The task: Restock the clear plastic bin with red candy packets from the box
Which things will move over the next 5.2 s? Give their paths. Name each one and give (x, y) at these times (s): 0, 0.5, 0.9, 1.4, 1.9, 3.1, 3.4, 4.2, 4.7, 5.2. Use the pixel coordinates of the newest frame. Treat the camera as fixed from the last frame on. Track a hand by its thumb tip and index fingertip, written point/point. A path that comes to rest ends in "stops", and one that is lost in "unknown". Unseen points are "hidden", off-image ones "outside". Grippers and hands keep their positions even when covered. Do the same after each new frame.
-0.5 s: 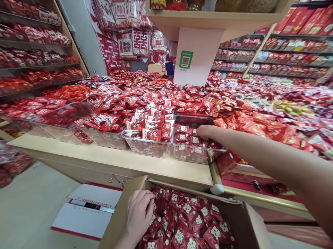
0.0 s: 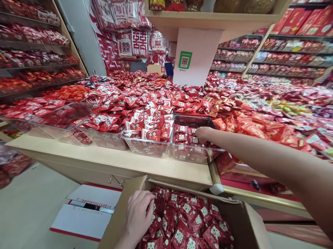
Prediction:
red candy packet: hidden hidden hidden hidden hidden hidden (198, 212) (206, 225) (212, 205) (196, 126)
left hand: (152, 200)/(156, 200) (152, 200)/(156, 200) (156, 206)/(161, 205) (151, 205)/(156, 205) (152, 205)/(156, 205) (174, 214)/(171, 212) (185, 206)/(186, 204) (206, 227)/(203, 223) (188, 213)/(187, 209) (174, 229)/(171, 225)

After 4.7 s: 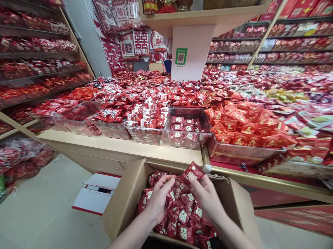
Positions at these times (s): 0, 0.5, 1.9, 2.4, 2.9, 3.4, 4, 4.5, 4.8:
red candy packet: (192, 173) (189, 116) hidden hidden hidden hidden hidden hidden hidden
red candy packet: hidden hidden (185, 179) (184, 180) (188, 118) hidden hidden hidden hidden
left hand: (174, 180)/(174, 178) (166, 197)/(165, 196) (186, 169)/(183, 164) (183, 169)/(179, 166) (163, 187)/(162, 185) (166, 200)/(166, 201) (168, 202)/(167, 203) stops
right hand: (192, 176)/(189, 172) (190, 118)/(190, 115) (189, 183)/(188, 171) (190, 183)/(188, 174) (191, 115)/(189, 115) (177, 121)/(178, 120) (181, 125)/(181, 126) (175, 130)/(176, 126) (178, 127)/(179, 124)

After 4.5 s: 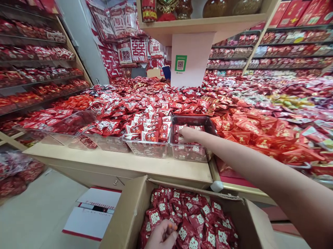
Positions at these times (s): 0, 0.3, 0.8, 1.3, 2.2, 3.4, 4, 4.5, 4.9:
red candy packet: hidden hidden hidden hidden hidden hidden (203, 216) (197, 220) (201, 175)
left hand: (176, 233)/(176, 232) (177, 234)/(177, 232) (177, 237)/(177, 234) (177, 237)/(177, 232) (178, 237)/(178, 234) outside/(188, 238) (192, 214)/(194, 210) (197, 217)/(199, 219) (187, 210)/(187, 203)
right hand: (180, 142)/(181, 137) (183, 138)/(183, 134) (182, 135)/(181, 135) (177, 135)/(181, 135) (177, 139)/(179, 132) outside/(188, 237) (215, 219)/(207, 208) (208, 218)/(201, 209) (204, 185)/(198, 168)

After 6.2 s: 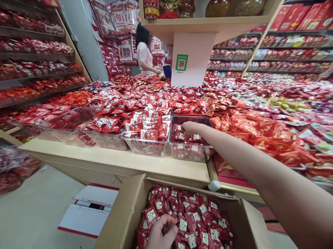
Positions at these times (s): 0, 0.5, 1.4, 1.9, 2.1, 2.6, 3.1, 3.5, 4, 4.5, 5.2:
red candy packet: hidden hidden hidden hidden hidden (165, 205) (201, 220) (200, 212) (190, 205) (192, 205) (180, 137)
left hand: (177, 226)/(176, 225) (179, 226)/(178, 226) (180, 226)/(178, 226) (179, 228)/(178, 226) (180, 228)/(180, 227) (162, 186)/(165, 192) (200, 207)/(194, 200) (190, 206)/(186, 195) (191, 209)/(182, 185) (193, 219)/(191, 199) (149, 206)/(149, 199)
right hand: (184, 137)/(184, 133) (197, 125)/(195, 125) (193, 129)/(192, 127) (190, 127)/(190, 126) (181, 137)/(182, 134) (170, 205)/(170, 186) (207, 218)/(204, 209) (197, 218)/(192, 205) (197, 207)/(194, 194) (198, 204)/(195, 193) (179, 142)/(183, 140)

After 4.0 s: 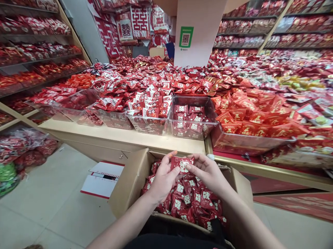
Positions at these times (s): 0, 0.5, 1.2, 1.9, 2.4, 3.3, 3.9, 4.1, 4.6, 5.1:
red candy packet: (183, 165) (184, 166) (179, 115) hidden hidden hidden hidden hidden hidden hidden
left hand: (182, 167)/(177, 152) (184, 175)/(184, 163) (150, 170)/(150, 166) (149, 170)/(150, 169) (148, 172)/(150, 171) (149, 173)/(152, 172) (150, 174)/(153, 173) (150, 174)/(153, 173) (150, 175)/(154, 174) (152, 176)/(155, 175)
right hand: (188, 166)/(187, 159) (189, 165)/(188, 159) (178, 120)/(181, 118) (181, 117)/(184, 117) (180, 113)/(182, 116) (180, 121)/(178, 121) (177, 121)/(176, 120) (182, 115)/(184, 113) (177, 118)/(182, 117) unknown

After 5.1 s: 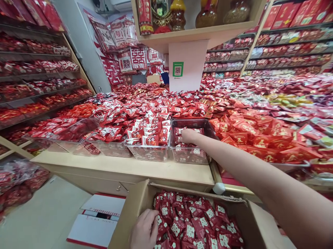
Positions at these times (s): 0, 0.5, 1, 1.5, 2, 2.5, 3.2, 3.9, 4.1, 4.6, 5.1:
red candy packet: hidden hidden hidden hidden (205, 212) (204, 213) (199, 128) (195, 122) (193, 118) (193, 117) (191, 130)
left hand: (157, 219)/(161, 216) (157, 219)/(162, 217) outside/(186, 211) (194, 234)/(191, 217) (209, 214)/(207, 202) (206, 216)/(202, 205) (200, 128)/(204, 127) (194, 130)/(197, 126) (188, 123)/(191, 122) (197, 110)/(196, 115) (188, 111)/(186, 111)

